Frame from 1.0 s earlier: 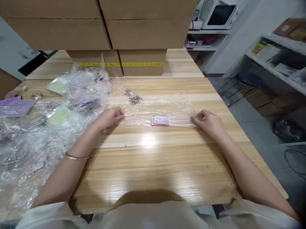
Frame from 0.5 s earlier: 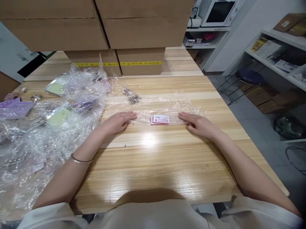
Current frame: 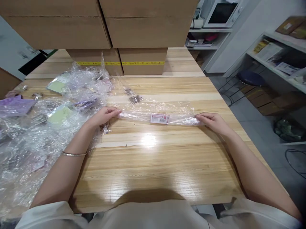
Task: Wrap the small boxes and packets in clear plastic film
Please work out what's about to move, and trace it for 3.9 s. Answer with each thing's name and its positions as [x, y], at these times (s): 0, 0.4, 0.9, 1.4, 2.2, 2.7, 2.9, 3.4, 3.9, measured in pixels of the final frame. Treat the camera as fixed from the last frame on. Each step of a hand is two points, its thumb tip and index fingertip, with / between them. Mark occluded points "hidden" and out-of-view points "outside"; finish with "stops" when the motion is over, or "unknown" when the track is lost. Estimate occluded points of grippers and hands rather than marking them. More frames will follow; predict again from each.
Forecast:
clear plastic film strip: [159, 114] [159, 115] [158, 115] [159, 119] [160, 120] [176, 117] [178, 117] [179, 117] [181, 116]
left hand: [122, 112]/[117, 118] [131, 115]/[131, 111] [130, 117]/[132, 116] [130, 114]/[125, 117] [142, 126]/[133, 122] [171, 134]/[169, 119] [168, 127]/[169, 114] [167, 125]/[168, 118] [167, 126]/[168, 118]
right hand: [196, 116]/[193, 118] [189, 119]/[190, 110] [189, 122]/[182, 116] [190, 117]/[189, 118] [167, 137]/[163, 120] [169, 139]/[166, 140] [167, 140]/[174, 135] [199, 108]/[202, 120] [185, 87]/[186, 90]

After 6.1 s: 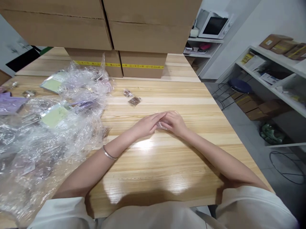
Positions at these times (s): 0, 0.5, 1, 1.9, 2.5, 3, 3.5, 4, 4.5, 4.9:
small pink and white box: [162, 124] [161, 122] [163, 103] [167, 77] stops
clear plastic film strip: [162, 124] [161, 121] [164, 102] [167, 76] stops
purple packet: [85, 105] [85, 105] [85, 105] [102, 104] [133, 108] stops
clear plastic film sheet: hidden hidden hidden [100, 92] [158, 96] [172, 101] [160, 97] [156, 114] [159, 121] [175, 109]
left hand: [156, 125]/[167, 116] [158, 123]/[161, 113] [144, 111]/[146, 107] [124, 95]/[130, 88] [150, 98]/[142, 82] [163, 109]/[157, 99] [145, 94]/[147, 98] [163, 115]/[164, 107] [160, 112]/[158, 113] [147, 106]/[145, 109]
right hand: [161, 123]/[159, 121] [163, 131]/[161, 119] unknown

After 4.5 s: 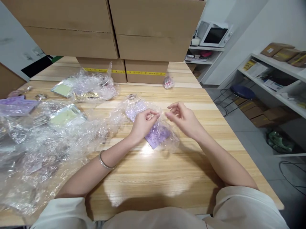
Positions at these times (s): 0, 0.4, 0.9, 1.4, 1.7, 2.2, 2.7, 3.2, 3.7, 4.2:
purple packet: [157, 135] [157, 135] [157, 135] [157, 135] [157, 135] [157, 135] [157, 135] [172, 145] [153, 135] [112, 106]
purple packet: [135, 110] [135, 110] [135, 110] [135, 110] [133, 107] [133, 103] [151, 116] [165, 138] [152, 125] [112, 97]
clear plastic film sheet: [160, 124] [176, 113] [176, 140] [176, 134] [175, 135] [175, 135] [178, 122] [177, 127] [175, 128] [162, 129]
left hand: [161, 115]/[159, 117] [149, 110]/[147, 112] [146, 147]/[145, 148] [158, 128]/[155, 121] [143, 117]/[139, 112] [132, 109]/[133, 100] [148, 109]/[147, 114] [166, 131]/[163, 133] [149, 121]/[145, 124] [104, 89]/[102, 92]
right hand: [164, 113]/[165, 110] [194, 96]/[197, 100] [178, 114]/[179, 110] [162, 113]/[161, 105] [162, 112]/[161, 106] [158, 115]/[156, 111] [175, 102]/[168, 99] [168, 106]/[162, 105] [166, 106]/[162, 102] [144, 139]/[151, 122]

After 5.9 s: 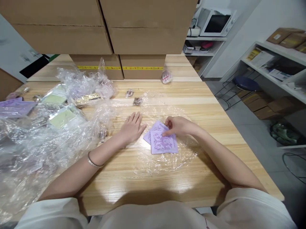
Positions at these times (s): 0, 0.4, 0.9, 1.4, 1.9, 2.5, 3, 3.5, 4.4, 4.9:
purple packet: [152, 133] [152, 133] [159, 121] [162, 128] [164, 135] [164, 134] [163, 133] [161, 131] [157, 127] [156, 127]
purple packet: [164, 141] [165, 138] [151, 134] [154, 130] [156, 133] [156, 133] [152, 131] [151, 129] [150, 125] [149, 127]
clear plastic film sheet: [165, 137] [162, 135] [150, 130] [157, 130] [160, 130] [160, 130] [160, 128] [156, 121] [158, 120] [155, 118]
left hand: [146, 124]/[142, 115] [137, 117]/[134, 104] [144, 125]/[148, 114] [157, 141]/[156, 119] [155, 145]/[161, 122] [157, 145]/[157, 121] [159, 149]/[154, 145] [139, 126]/[138, 125] [142, 129]/[150, 122] [134, 128]/[141, 128]
right hand: [163, 135]/[166, 127] [166, 125]/[170, 125] [163, 126]/[170, 133] [179, 126]/[186, 128] [166, 118]/[162, 109] [167, 120]/[169, 112] [166, 155]/[161, 154] [164, 123]/[165, 124] [161, 136]/[151, 123] [171, 131]/[157, 124]

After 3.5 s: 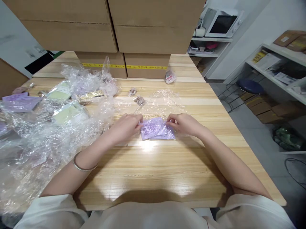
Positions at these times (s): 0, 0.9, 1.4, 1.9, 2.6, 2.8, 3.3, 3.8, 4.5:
purple packet: [164, 130] [159, 127] [159, 127] [166, 128] [161, 130] [160, 130] [164, 123] [159, 120] [159, 120]
purple packet: [153, 128] [153, 124] [152, 126] [151, 127] [154, 130] [153, 130] [153, 123] [153, 120] [153, 120]
left hand: [142, 125]/[141, 124] [144, 128]/[152, 121] [137, 127]/[144, 127] [138, 125]/[137, 131] [150, 141]/[158, 125] [142, 135]/[155, 126] [142, 123]/[133, 128] [134, 113]/[130, 107] [140, 128]/[144, 116]
right hand: [167, 123]/[168, 124] [163, 136]/[153, 122] [173, 131]/[160, 124] unknown

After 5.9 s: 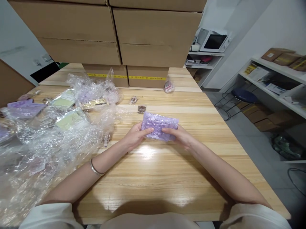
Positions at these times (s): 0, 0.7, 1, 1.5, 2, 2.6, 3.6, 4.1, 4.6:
purple packet: [163, 127] [182, 88] [179, 89] stops
purple packet: [154, 125] [179, 89] [177, 89] stops
clear plastic film sheet: [159, 127] [180, 88] [178, 89] stops
clear plastic film sheet: [114, 116] [114, 116] [114, 116] [113, 115] [149, 133] [155, 125] [167, 132] [161, 131] [162, 127]
small brown packet: [142, 109] [142, 109] [142, 109] [142, 109] [142, 109] [142, 109] [142, 109] [142, 109] [140, 100]
left hand: [155, 129]/[157, 124] [143, 120]/[144, 121] [146, 125]/[149, 127] [123, 118]/[124, 112] [154, 124]/[159, 131] [141, 115]/[137, 118] [152, 132]/[150, 131] [139, 121]/[148, 122] [138, 104]/[140, 96]
right hand: [161, 129]/[157, 123] [183, 90]/[189, 90] [183, 92]/[188, 90] [173, 101]/[183, 95] [157, 136]/[153, 131] [170, 110]/[172, 116] [178, 106]/[178, 106] [156, 120]/[162, 111] [156, 121]/[159, 110]

